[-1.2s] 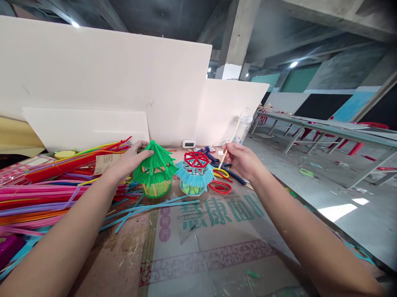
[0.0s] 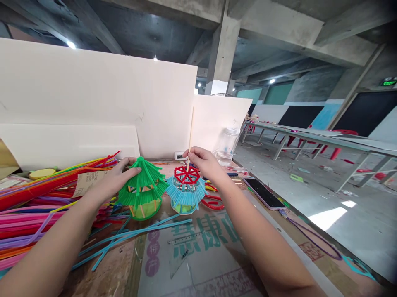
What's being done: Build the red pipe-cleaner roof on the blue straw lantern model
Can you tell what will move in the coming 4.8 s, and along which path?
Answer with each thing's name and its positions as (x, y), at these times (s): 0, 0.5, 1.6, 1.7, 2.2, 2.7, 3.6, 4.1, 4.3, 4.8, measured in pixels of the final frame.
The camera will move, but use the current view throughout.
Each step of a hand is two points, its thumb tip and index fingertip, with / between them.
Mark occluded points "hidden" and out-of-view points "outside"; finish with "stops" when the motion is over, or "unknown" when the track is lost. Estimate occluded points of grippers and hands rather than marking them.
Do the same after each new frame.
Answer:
green pipe-cleaner pavilion model: (143, 188) (143, 189) (142, 188) (141, 188) (145, 185) (146, 188) (141, 150) (161, 156) stops
thin wooden stick: (190, 139) (190, 140) (190, 139) (190, 139) (190, 138) (190, 140) (217, 119) (222, 112) (234, 146) (218, 117)
left hand: (142, 167)/(141, 165) (142, 167)/(141, 165) (143, 165)/(142, 165) (142, 169)/(141, 166) (143, 163)/(144, 161) (145, 165)/(144, 166) (125, 131)/(128, 133) (158, 143)/(154, 140) (160, 143)/(154, 139) (182, 228)/(183, 225)
right hand: (188, 153)/(184, 157) (187, 155)/(183, 159) (187, 155)/(183, 159) (186, 155)/(184, 160) (187, 156)/(184, 159) (188, 156)/(185, 159) (206, 141)/(201, 144) (208, 139)/(201, 142) (211, 138)/(203, 136) (217, 121)/(218, 101)

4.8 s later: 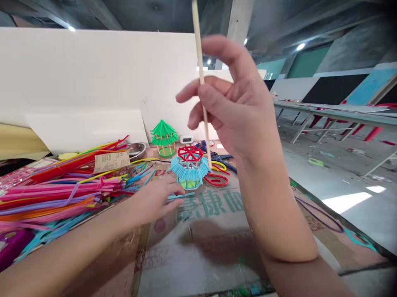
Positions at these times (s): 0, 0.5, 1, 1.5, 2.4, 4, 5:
thin wooden stick: (202, 81) (203, 199) (198, 198) (196, 200) (194, 201) hidden (186, 204)
left hand: (182, 197)/(185, 195) (189, 226)/(182, 202) (184, 218)/(180, 202) (184, 218)/(179, 204) (184, 217)/(178, 209) (183, 215)/(185, 199) (183, 216)/(185, 205)
right hand: (201, 86)/(200, 64) (196, 201)/(192, 204) (194, 201)/(189, 203) (195, 201)/(187, 204) (194, 200)/(191, 203) (149, 182)/(146, 186) (119, 152)/(122, 150)

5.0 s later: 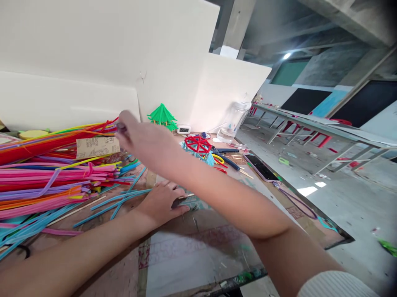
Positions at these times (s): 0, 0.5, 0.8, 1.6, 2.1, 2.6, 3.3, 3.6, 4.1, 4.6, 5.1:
thin wooden stick: (189, 196) (208, 190) (207, 190) (198, 195) stops
purple pen: (122, 130) (238, 168) (244, 172) (223, 191) (218, 191) (222, 190) stops
right hand: (123, 133)/(124, 132) (245, 141)/(244, 161) (251, 143)/(257, 165) (222, 187)/(204, 193) (197, 189)/(201, 191) (200, 185)/(207, 190) stops

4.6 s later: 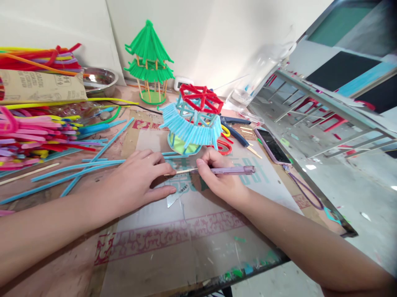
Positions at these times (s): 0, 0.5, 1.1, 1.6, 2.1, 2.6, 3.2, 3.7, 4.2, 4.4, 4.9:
thin wooden stick: (189, 170) (188, 170) (189, 170) (216, 152) (265, 120) hidden outside outside outside outside outside
purple pen: (225, 171) (224, 171) (223, 171) (275, 132) hidden hidden hidden hidden hidden hidden hidden
right hand: (198, 161)/(206, 171) (198, 161)/(206, 171) (198, 161)/(206, 170) (238, 140)/(249, 158) (241, 128)/(242, 131) unknown

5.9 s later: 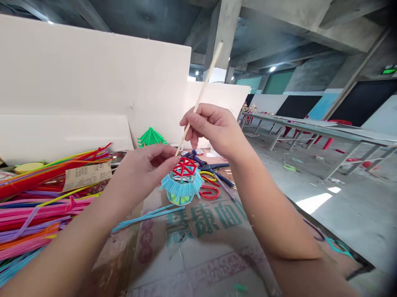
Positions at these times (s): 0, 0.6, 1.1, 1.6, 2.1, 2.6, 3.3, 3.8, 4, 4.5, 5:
thin wooden stick: (199, 99) (196, 201) (190, 209) (192, 220) (201, 219) (184, 217) (188, 222) (182, 223) stops
purple pen: (227, 190) (224, 196) (223, 198) (210, 217) (223, 180) (202, 215) (199, 216) (195, 224) (196, 227) stops
left hand: (180, 160)/(179, 160) (173, 218)/(176, 220) (174, 223)/(178, 226) (178, 245)/(176, 220) (178, 237)/(176, 216) (180, 240)/(177, 216) (179, 243)/(178, 219) (180, 243)/(178, 222) (179, 242)/(178, 222) (179, 245)/(175, 227) (179, 244)/(175, 228)
right hand: (189, 116)/(185, 127) (220, 186)/(215, 182) (210, 206)/(215, 203) (209, 215)/(203, 221) (221, 189)/(214, 177) (200, 219)/(196, 218) (197, 221)/(197, 223) (198, 221)/(187, 223) stops

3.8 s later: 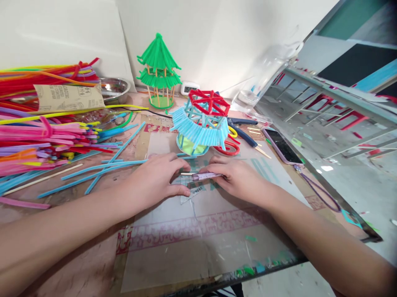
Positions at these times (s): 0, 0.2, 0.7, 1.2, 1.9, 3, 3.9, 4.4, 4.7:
thin wooden stick: (194, 173) (193, 174) (193, 174) (194, 174) (204, 174) (199, 175) stops
purple pen: (206, 177) (206, 179) (207, 179) (208, 180) (269, 180) (238, 173) (237, 174) stops
right hand: (213, 174)/(199, 174) (214, 175)/(196, 174) (214, 176)/(197, 175) (214, 176)/(197, 175) (229, 166)/(214, 177) (207, 167)/(215, 175) stops

